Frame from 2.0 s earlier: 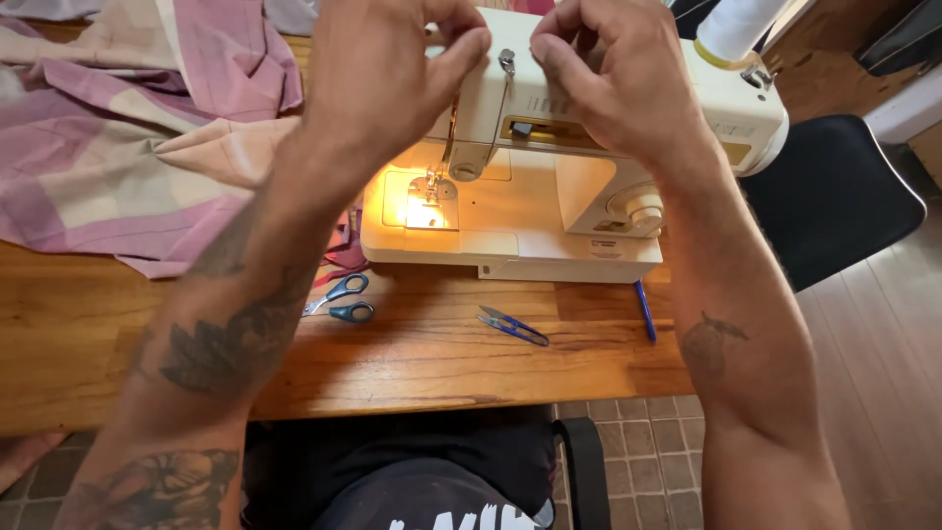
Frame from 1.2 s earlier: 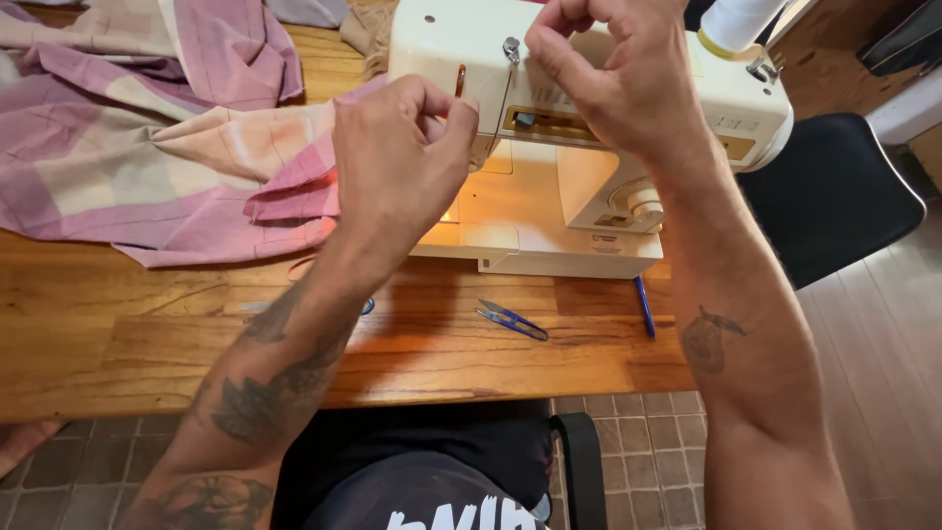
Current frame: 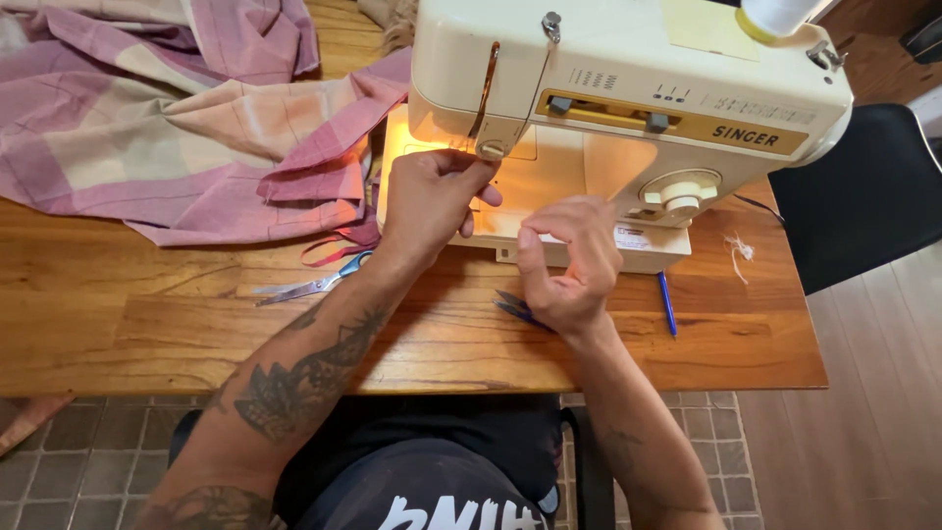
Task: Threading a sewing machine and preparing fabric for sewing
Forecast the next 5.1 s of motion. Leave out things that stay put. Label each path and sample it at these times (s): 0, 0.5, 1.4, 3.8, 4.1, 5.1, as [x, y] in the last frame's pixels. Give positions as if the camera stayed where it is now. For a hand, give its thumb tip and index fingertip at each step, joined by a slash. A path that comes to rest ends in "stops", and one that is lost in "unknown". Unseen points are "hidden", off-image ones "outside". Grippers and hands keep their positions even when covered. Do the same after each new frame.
pink and cream plaid fabric: [180, 118] [180, 118] [180, 118] [174, 55] [150, 33] [144, 49]
white sewing thread: [508, 191] [460, 173] [475, 217] [484, 204] [476, 214] [499, 216]
left hand: [492, 162]/[487, 166] [396, 132]/[397, 138] [484, 196]/[485, 183] [103, 41]/outside [334, 137]/[314, 101] [509, 185]/[513, 184]
right hand: [522, 229]/[523, 232] [537, 185]/[534, 200] [469, 232]/[471, 240] [497, 210]/[481, 206] [490, 224]/[476, 218] [502, 238]/[484, 237]

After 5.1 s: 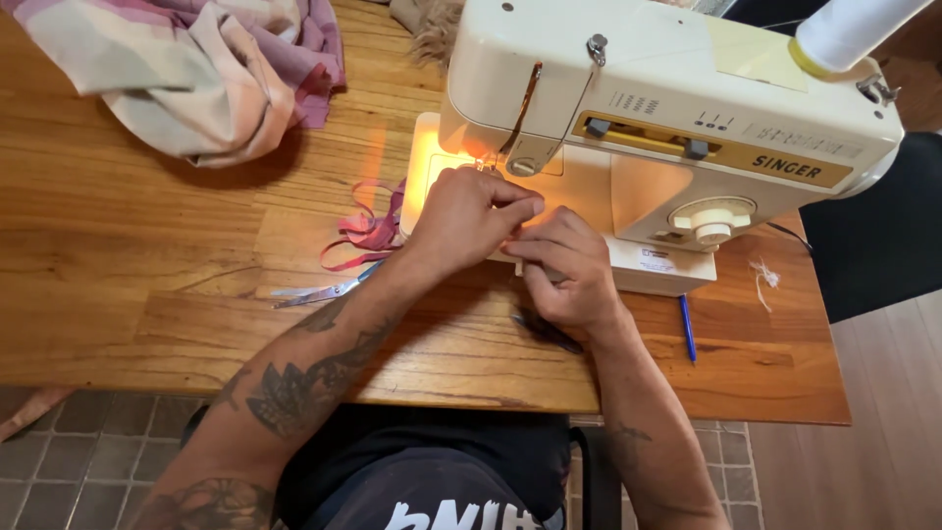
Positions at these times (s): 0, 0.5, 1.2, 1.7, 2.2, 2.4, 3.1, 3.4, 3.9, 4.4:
white sewing thread: [520, 228] [481, 203] [502, 92] [525, 68] [530, 58] [529, 64] [536, 78] [532, 80] [554, 88] [553, 82]
left hand: [531, 197]/[535, 196] [446, 156]/[452, 158] [449, 32]/[439, 72] [523, 40]/[494, 62] [527, 61]/[493, 71] [534, 67]/[496, 83] [540, 85]/[531, 77] [535, 65]/[522, 68] [523, 104]/[521, 16] [515, 103]/[519, 12]
right hand: [522, 251]/[504, 250] [524, 250]/[505, 252] [572, 175]/[552, 144] [516, 80]/[520, 52] [489, 122]/[552, 15] [508, 92]/[532, 42] [528, 89]/[545, 69] [525, 87]/[539, 67] [563, 82]/[571, 73] [556, 77]/[561, 67]

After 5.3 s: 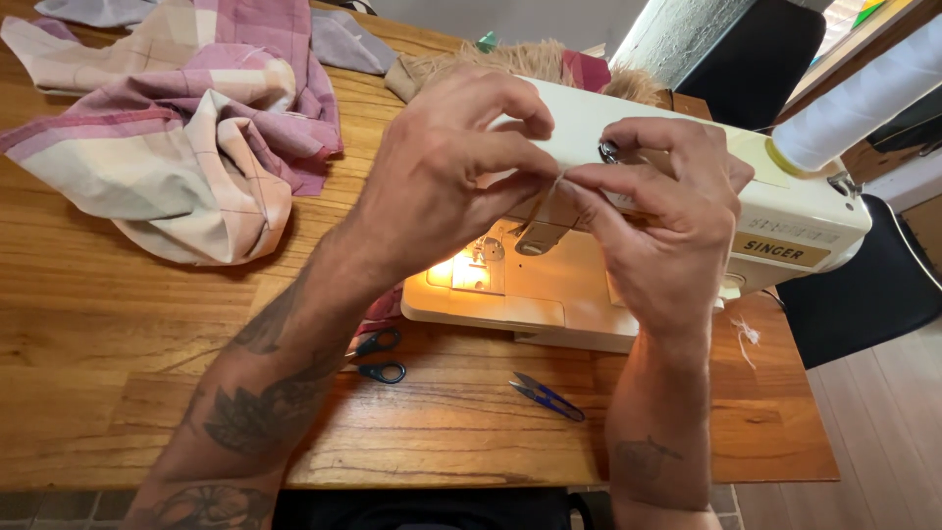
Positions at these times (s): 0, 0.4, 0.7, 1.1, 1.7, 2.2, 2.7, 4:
white sewing thread: [559, 177] [544, 167] [528, 203] [546, 195] [610, 177] [498, 242] [463, 250] [457, 336]
left hand: [563, 171]/[557, 164] [529, 142]/[522, 146] [520, 169]/[517, 156] [495, 162]/[479, 174] [443, 197]/[433, 199] [415, 246]/[418, 249] [451, 274]/[447, 273] [442, 367]/[438, 370]
right hand: [564, 170]/[572, 164] [554, 188]/[568, 187] [533, 214]/[539, 213] [588, 196]/[594, 188] [794, 175]/[784, 167] [579, 250]/[579, 244] [470, 243]/[475, 263] [455, 360]/[461, 356]

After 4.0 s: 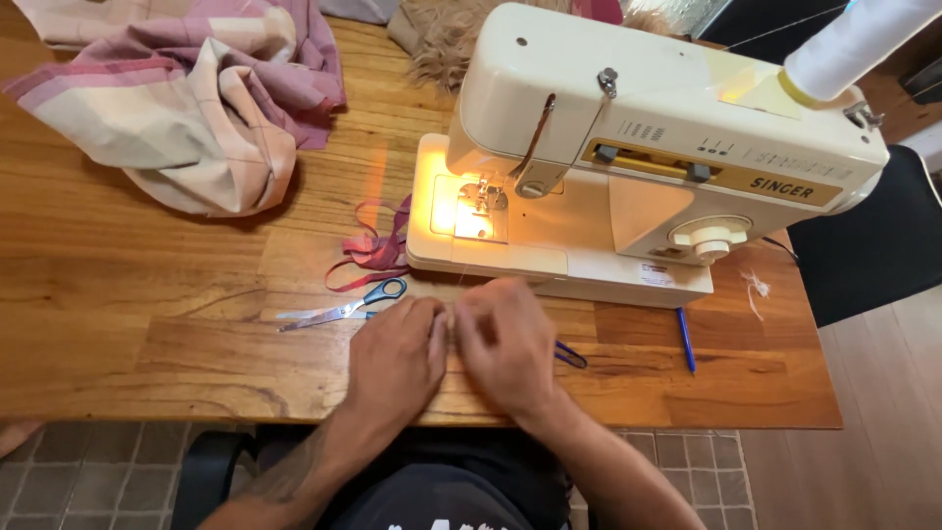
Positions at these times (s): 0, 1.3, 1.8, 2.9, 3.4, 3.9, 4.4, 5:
white sewing thread: [458, 286] [483, 218] [482, 204] [509, 283] [519, 302] [523, 302] [527, 317] [536, 323]
left hand: [444, 317]/[441, 320] [471, 216]/[463, 215] [463, 211]/[453, 199] [502, 310]/[523, 272] [514, 318]/[516, 289] [516, 303]/[527, 290] [525, 329]/[536, 309] [528, 334]/[540, 294]
right hand: [455, 307]/[461, 303] [489, 227]/[490, 220] [496, 219]/[502, 209] [519, 285]/[511, 279] [532, 306]/[525, 295] [536, 305]/[530, 296] [544, 314]/[536, 305] [558, 318]/[550, 308]

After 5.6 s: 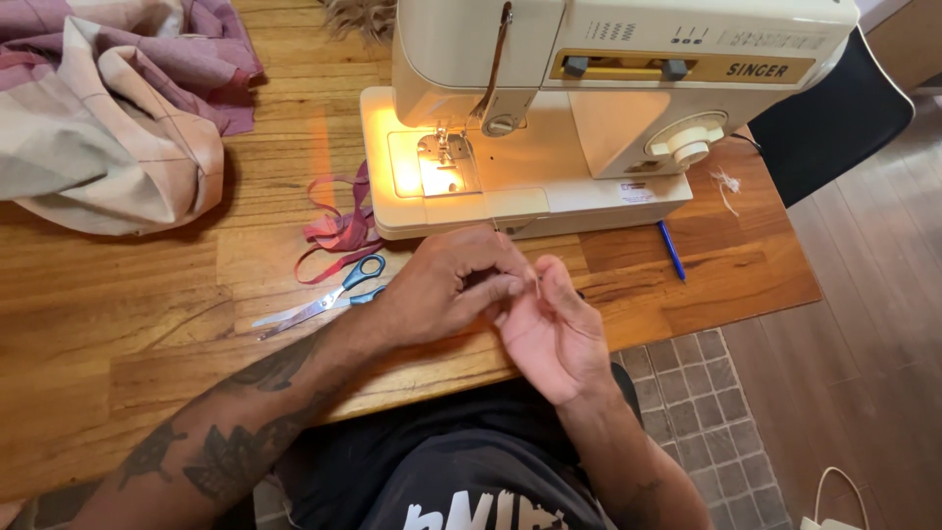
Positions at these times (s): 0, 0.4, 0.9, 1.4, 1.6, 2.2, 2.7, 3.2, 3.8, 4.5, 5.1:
blue thread snips: [540, 286] [540, 286] [562, 283] [565, 297] [581, 297] [553, 329] [602, 301] [553, 295] [533, 278] [532, 283] [531, 286]
white sewing thread: [531, 277] [508, 255] [504, 251] [504, 272] [505, 261] [508, 286] [500, 272] [494, 257] [493, 260] [504, 265] [488, 233]
left hand: [521, 284]/[528, 277] [504, 264]/[513, 262] [500, 252]/[504, 256] [499, 268]/[500, 270] [498, 264]/[502, 268] [504, 284]/[506, 282] [497, 275]/[499, 277] [486, 260]/[488, 265] [488, 261]/[490, 262] [504, 275]/[507, 275] [488, 240]/[471, 215]
right hand: [552, 269]/[543, 263] [628, 245]/[620, 255] [552, 299]/[550, 276] [502, 281]/[508, 272] [531, 274]/[537, 272] [514, 287]/[511, 283] [583, 279]/[585, 278] [544, 308]/[548, 271] [534, 292]/[528, 281] [507, 295]/[511, 252] [491, 227]/[498, 222]

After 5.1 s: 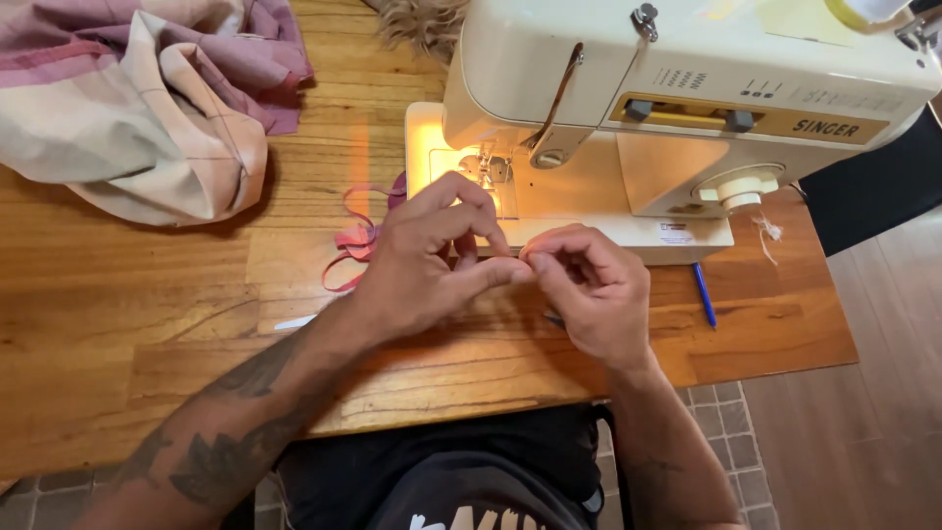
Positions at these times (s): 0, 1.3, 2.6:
white sewing thread: [525, 262] [481, 187] [482, 181]
left hand: [526, 271]/[510, 242] [451, 171]/[458, 170] [452, 180]/[448, 179]
right hand: [529, 256]/[536, 252] [492, 192]/[492, 198] [509, 183]/[508, 182]

